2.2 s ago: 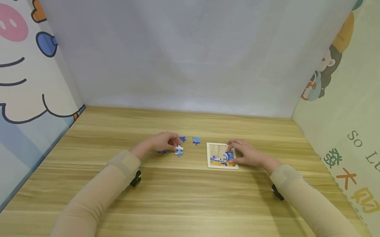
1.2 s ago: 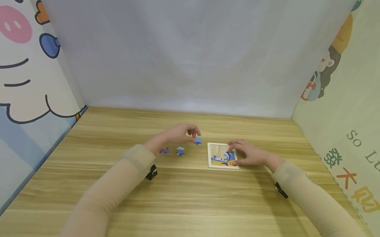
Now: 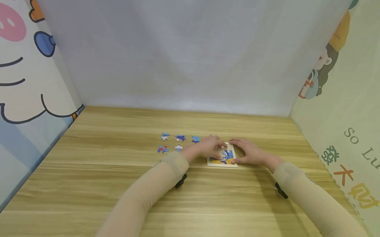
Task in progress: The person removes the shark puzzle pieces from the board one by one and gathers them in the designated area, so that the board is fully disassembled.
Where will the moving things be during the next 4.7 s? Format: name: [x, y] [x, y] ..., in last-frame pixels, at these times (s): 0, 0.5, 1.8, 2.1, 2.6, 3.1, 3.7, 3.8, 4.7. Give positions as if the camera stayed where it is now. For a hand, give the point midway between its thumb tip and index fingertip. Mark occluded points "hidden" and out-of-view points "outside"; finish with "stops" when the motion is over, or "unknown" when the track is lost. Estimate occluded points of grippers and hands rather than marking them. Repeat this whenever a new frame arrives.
blue puzzle piece with white stripe: [228, 155] [228, 154] [229, 152] [227, 148] [221, 143] [212, 144] [196, 149] [195, 150] [195, 152]
left hand: [220, 151] [220, 152] [222, 149] [220, 144] [214, 140] [205, 141] [192, 146] [191, 146] [199, 146]

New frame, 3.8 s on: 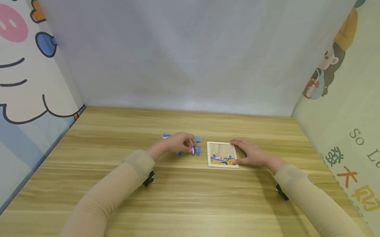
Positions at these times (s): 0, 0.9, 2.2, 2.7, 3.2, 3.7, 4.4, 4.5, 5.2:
blue and yellow corner puzzle piece: [214, 159] [214, 159] [215, 160] [215, 159] [216, 157] [209, 150] [192, 146] [186, 146] [162, 159]
left hand: [192, 147] [200, 147] [210, 157] [210, 155] [211, 151] [205, 145] [187, 142] [184, 142] [161, 154]
right hand: [227, 150] [227, 150] [225, 158] stops

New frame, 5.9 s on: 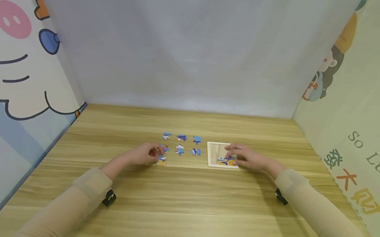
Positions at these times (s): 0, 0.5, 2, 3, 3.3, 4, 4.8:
yellow and dark blue edge puzzle piece: [223, 161] [223, 161] [223, 161] [224, 161] [224, 161] [221, 151] [202, 150]
left hand: [160, 155] [170, 146] [216, 156] [216, 158] [217, 156] [214, 146] [196, 145]

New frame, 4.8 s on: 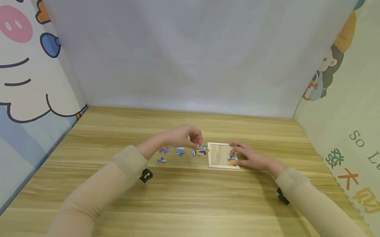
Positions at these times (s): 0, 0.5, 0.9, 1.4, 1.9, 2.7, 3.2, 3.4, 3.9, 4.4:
yellow and dark blue edge puzzle piece: [202, 151] [186, 152] [178, 160] [177, 163] stops
left hand: [196, 146] [181, 147] [175, 155] [174, 158] [180, 152] [203, 147] [218, 151] [222, 155] [226, 157] [226, 157]

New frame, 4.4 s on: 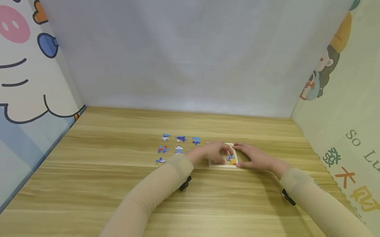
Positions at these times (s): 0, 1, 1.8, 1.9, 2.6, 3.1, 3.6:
yellow, orange and blue corner puzzle piece: [231, 160] [230, 156] [219, 142] [217, 142] [200, 152] [195, 163] [195, 164]
left hand: [225, 156] [224, 151] [214, 138] [212, 138] [196, 147] [192, 157] [191, 159]

